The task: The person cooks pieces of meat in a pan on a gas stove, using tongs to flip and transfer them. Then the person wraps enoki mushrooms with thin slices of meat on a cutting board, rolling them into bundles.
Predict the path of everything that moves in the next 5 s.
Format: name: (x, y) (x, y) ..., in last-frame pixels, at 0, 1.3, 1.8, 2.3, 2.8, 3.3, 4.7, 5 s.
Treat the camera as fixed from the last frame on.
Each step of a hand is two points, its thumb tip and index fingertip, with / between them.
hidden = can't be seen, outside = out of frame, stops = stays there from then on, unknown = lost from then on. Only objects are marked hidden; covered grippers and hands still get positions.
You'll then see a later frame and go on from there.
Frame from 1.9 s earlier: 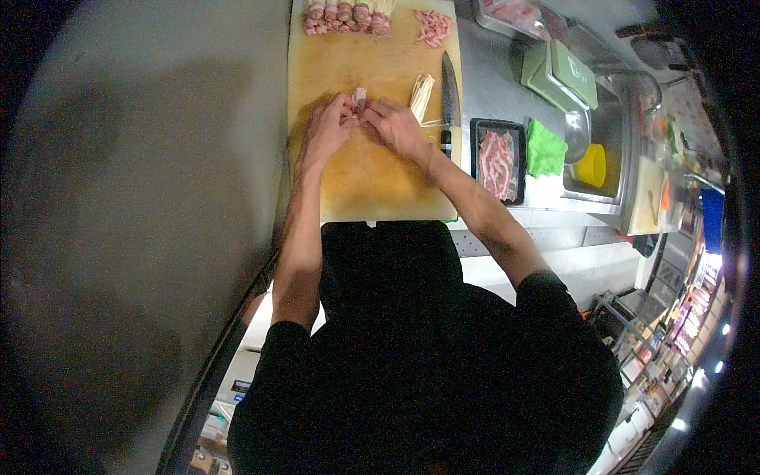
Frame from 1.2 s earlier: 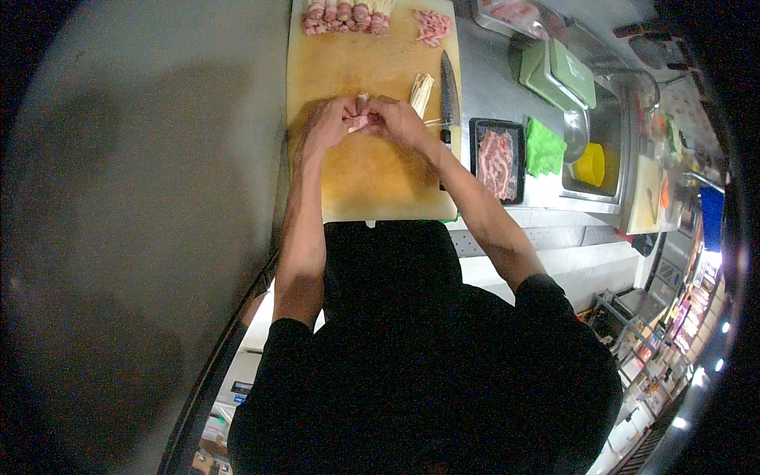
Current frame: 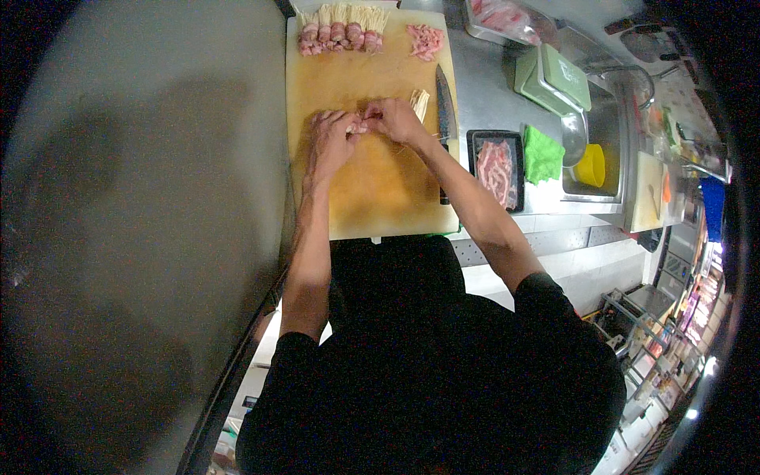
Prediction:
meat-wrapped enoki bundle: (360, 123) (349, 108) (394, 65) (398, 52) hidden hidden hidden hidden
left hand: (359, 134)/(357, 121) (347, 101)/(340, 88) (352, 211)/(350, 207) (344, 193)/(342, 188) (406, 188)/(403, 182) (510, 240)/(511, 233) (649, 209)/(654, 209) (647, 203)/(644, 197)
right hand: (364, 124)/(367, 115) (357, 115)/(357, 102) (395, 79)/(387, 91) (387, 51)/(391, 52) (499, 246)/(493, 251) (530, 296)/(519, 292) (586, 324)/(581, 325) (568, 330)/(561, 332)

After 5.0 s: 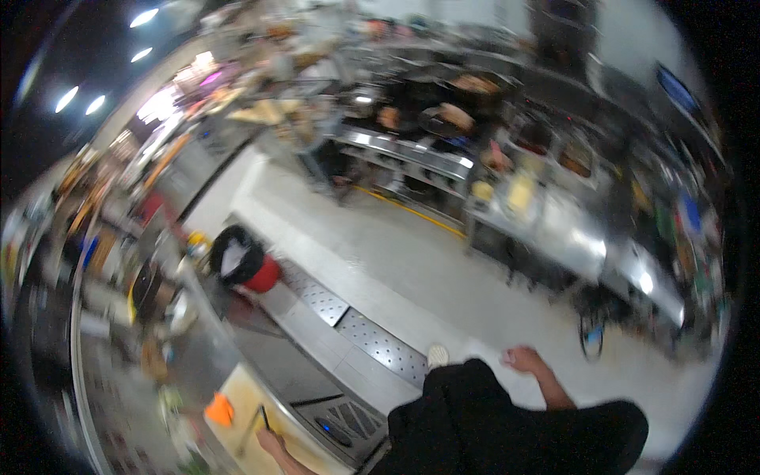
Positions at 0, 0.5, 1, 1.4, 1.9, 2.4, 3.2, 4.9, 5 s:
long metal tongs: (258, 425) (371, 253) (383, 158) (466, 121) (473, 122) (473, 127) (454, 136) (394, 119) (403, 117)
thick pork belly piece: (455, 116) (455, 116) (455, 116) (455, 116) (460, 113) (462, 117) (458, 119) (435, 106) (435, 106)
frying pan with steel handle: (445, 122) (445, 122) (445, 122) (445, 122) (445, 122) (451, 118) (449, 115) (432, 107) (432, 107)
left hand: (269, 427)/(270, 431) (374, 284)/(385, 279) (396, 182)/(406, 180) (374, 194)/(382, 187) (359, 200)/(361, 196) (442, 157)/(442, 161) (440, 160)/(441, 163) (317, 188)/(321, 195) (318, 189)/(323, 195)
right hand: (500, 364)/(506, 357) (396, 293)/(395, 280) (404, 208)/(413, 202) (472, 146)/(490, 152) (483, 144)/(495, 139) (485, 144)/(496, 145) (466, 150)/(452, 155) (397, 134)/(407, 136) (412, 133)/(412, 141)

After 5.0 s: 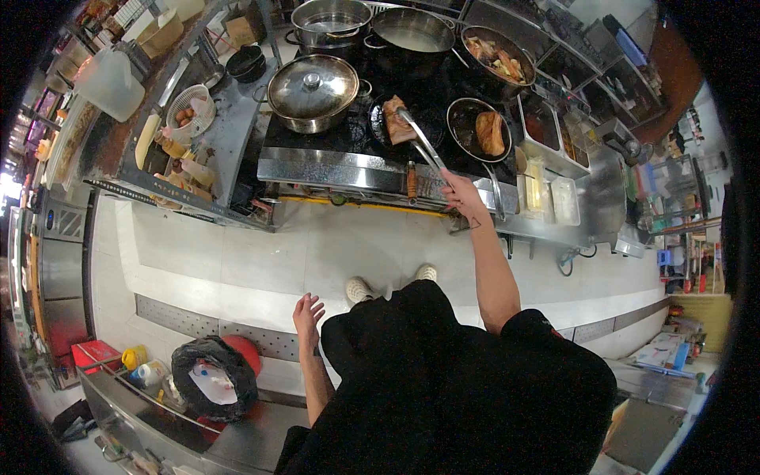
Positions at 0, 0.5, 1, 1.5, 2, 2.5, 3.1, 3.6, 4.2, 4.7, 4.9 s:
long metal tongs: (423, 142) (435, 151) (417, 152) (420, 153) (426, 128) (444, 123) (419, 150) (421, 130) (418, 149) (416, 144) (416, 141)
seared pork belly strip: (398, 120) (406, 121) (404, 120) (406, 123) (415, 123) (419, 119) (400, 117) (399, 107) (393, 115) stops
left hand: (307, 297)/(310, 294) (313, 303)/(317, 301) (315, 299)/(319, 297) (327, 305)/(330, 303) (335, 296)/(338, 295) (311, 317)/(314, 315) (304, 304)/(306, 303) stops
right hand: (444, 169)/(437, 176) (457, 168)/(436, 180) (437, 165)/(413, 179) (441, 167)/(422, 181) (436, 131)/(454, 129) (458, 137)/(469, 148) (423, 183)/(438, 175) (429, 164)/(440, 161) (424, 184)/(440, 174) (420, 176)/(436, 168) (423, 171)/(439, 161)

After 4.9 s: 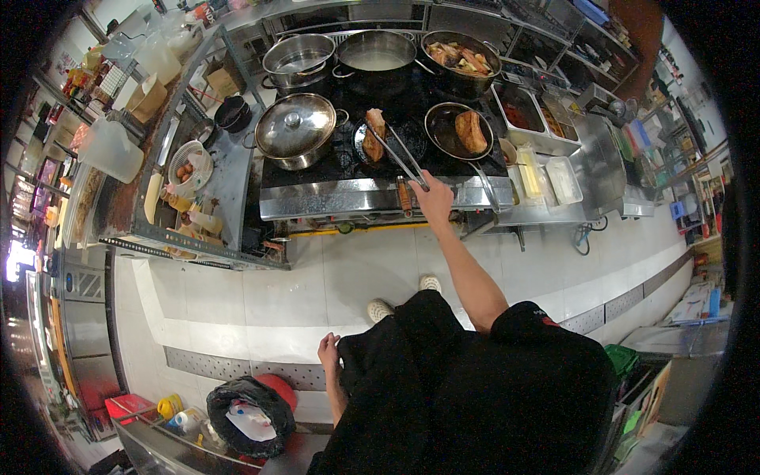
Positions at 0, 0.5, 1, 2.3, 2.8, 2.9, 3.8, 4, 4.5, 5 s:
long metal tongs: (399, 156) (401, 157) (400, 158) (425, 131) (492, 45) (493, 44) (493, 60) (487, 59) (478, 54) (530, 79)
seared pork belly strip: (374, 134) (373, 136) (373, 136) (398, 115) (464, 34) (470, 34) (469, 59) (465, 60) (457, 57) (457, 57)
left hand: (329, 333)/(331, 332) (331, 331)/(333, 330) (330, 332)/(332, 331) (328, 332)/(330, 332) (343, 321)/(345, 322) (349, 323)/(350, 324) (368, 327)/(367, 328) (369, 329)/(367, 330) (379, 290)/(377, 292) (382, 238)/(376, 242)
right hand: (411, 183)/(425, 170) (412, 185)/(425, 174) (410, 187)/(424, 174) (438, 166)/(448, 164) (506, 73)/(513, 74) (505, 65)/(512, 67) (506, 68)/(521, 67) (503, 66)/(517, 66) (495, 59)/(511, 61) (557, 106)/(546, 108)

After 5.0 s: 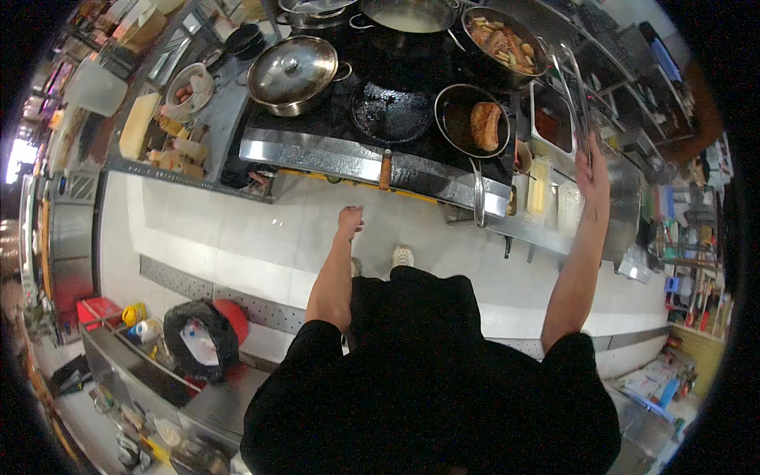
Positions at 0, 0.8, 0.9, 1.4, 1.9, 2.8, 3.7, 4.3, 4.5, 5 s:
long metal tongs: (574, 97) (531, 304) (513, 297) (506, 362) (508, 382) (524, 388) (519, 186) (509, 152) (512, 169) (501, 141)
black pan with wooden handle: (391, 113) (391, 113) (391, 113) (387, 122) (387, 140) (385, 189) (406, 106) (399, 106) stops
left hand: (362, 205)/(355, 207) (365, 195)/(366, 193) (377, 176)/(390, 190) (383, 174)/(376, 183) (345, 248)/(348, 239) (374, 237)/(364, 248) (368, 191)/(350, 181) (335, 349)/(328, 349) (343, 345)/(339, 346) (335, 321)/(333, 321)
right hand: (592, 140)/(579, 135) (513, 346)/(500, 332) (500, 340)/(485, 327) (482, 400)/(472, 386) (480, 414)/(473, 403) (500, 418)/(494, 409) (511, 224)/(527, 218) (521, 182)/(514, 190) (525, 185)/(514, 189) (519, 172)/(525, 168)

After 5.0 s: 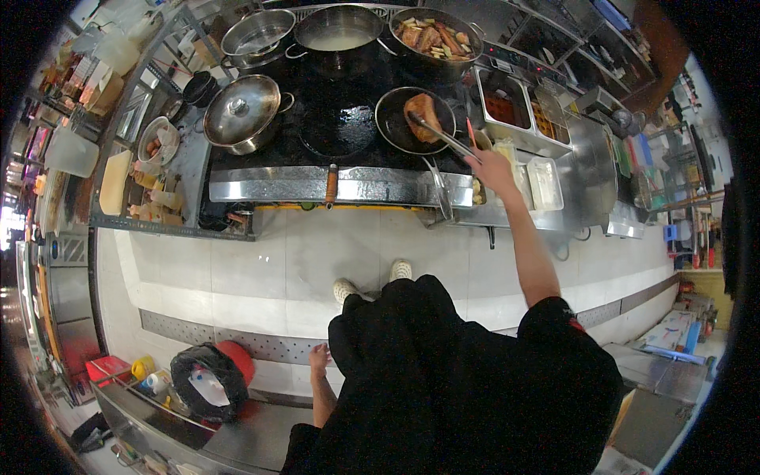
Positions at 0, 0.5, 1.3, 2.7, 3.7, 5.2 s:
long metal tongs: (443, 135) (446, 147) (477, 151) (458, 160) (435, 149) (444, 143)
left hand: (326, 343)/(325, 343) (328, 340)/(330, 342) (401, 202)/(401, 199) (348, 263)/(345, 262) (322, 321)/(318, 320) (320, 336)/(319, 338)
right hand: (467, 161)/(474, 155) (462, 169)/(472, 155) (492, 184)/(500, 175) (463, 202)/(460, 203) (452, 172)/(464, 165) (459, 162)/(470, 157)

